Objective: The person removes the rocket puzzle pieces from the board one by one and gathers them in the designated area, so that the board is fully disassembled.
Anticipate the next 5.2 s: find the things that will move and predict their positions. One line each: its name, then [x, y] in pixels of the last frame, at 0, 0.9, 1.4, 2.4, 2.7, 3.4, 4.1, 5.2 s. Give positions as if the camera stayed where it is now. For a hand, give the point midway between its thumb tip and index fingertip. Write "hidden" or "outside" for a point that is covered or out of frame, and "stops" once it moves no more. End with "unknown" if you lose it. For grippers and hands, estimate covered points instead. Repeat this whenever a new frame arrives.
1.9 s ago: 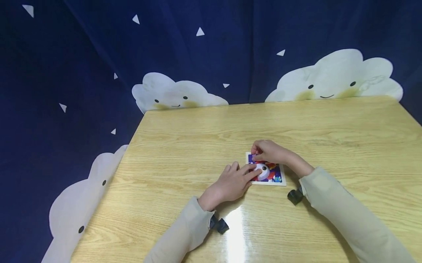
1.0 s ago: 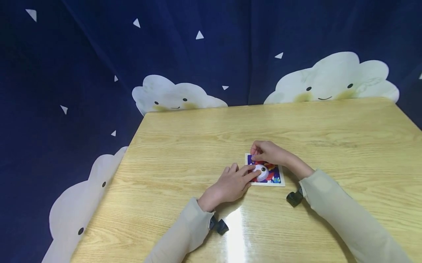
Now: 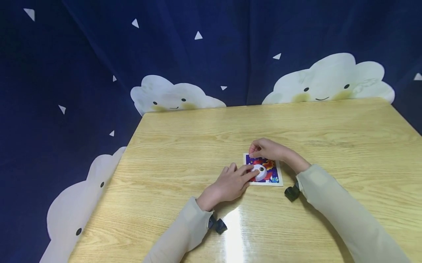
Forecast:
purple corner puzzle piece: [251, 159] [251, 159] [253, 151] [273, 154] [286, 156] [305, 158] [305, 158] [302, 163]
right hand: [252, 155] [252, 156] [254, 149] [273, 151] [285, 152] [304, 154] [304, 155] [281, 152]

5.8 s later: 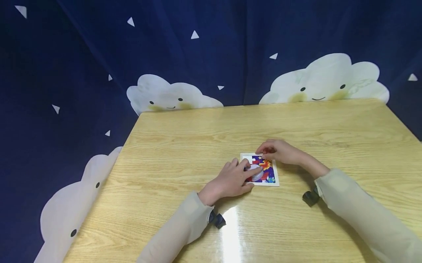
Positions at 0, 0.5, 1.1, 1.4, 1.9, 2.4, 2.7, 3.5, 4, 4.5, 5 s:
purple and red puzzle piece: [256, 159] [256, 159] [256, 159] [256, 158] [257, 158] [256, 159] [257, 158] [264, 155] [278, 153] [295, 155] [311, 158]
right hand: [261, 155] [258, 156] [257, 157] [256, 158] [256, 157] [256, 156] [257, 156] [265, 151] [278, 149] [296, 150] [311, 152]

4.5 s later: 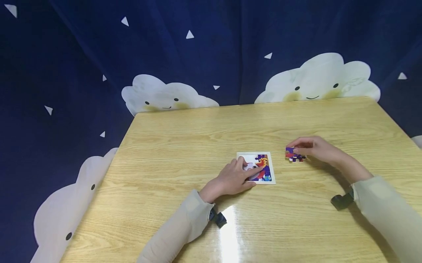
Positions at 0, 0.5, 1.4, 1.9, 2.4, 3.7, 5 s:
purple and red puzzle piece: [291, 153] [306, 156] [316, 157] [315, 157] [316, 158] hidden [317, 155]
right hand: [291, 148] [306, 150] [316, 152] [316, 153] [317, 154] [290, 152] [261, 157]

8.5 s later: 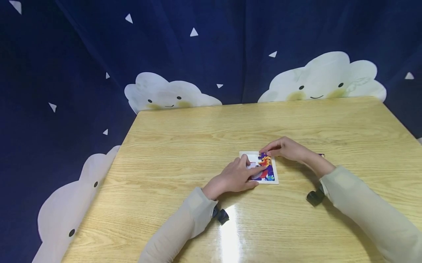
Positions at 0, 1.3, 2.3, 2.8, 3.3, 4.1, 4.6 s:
purple puzzle piece with orange flame: [265, 157] [266, 157] [266, 153] [270, 152] [283, 150] [310, 152] [331, 157]
right hand: [265, 153] [265, 153] [267, 148] [270, 147] [283, 146] [310, 146] [330, 150]

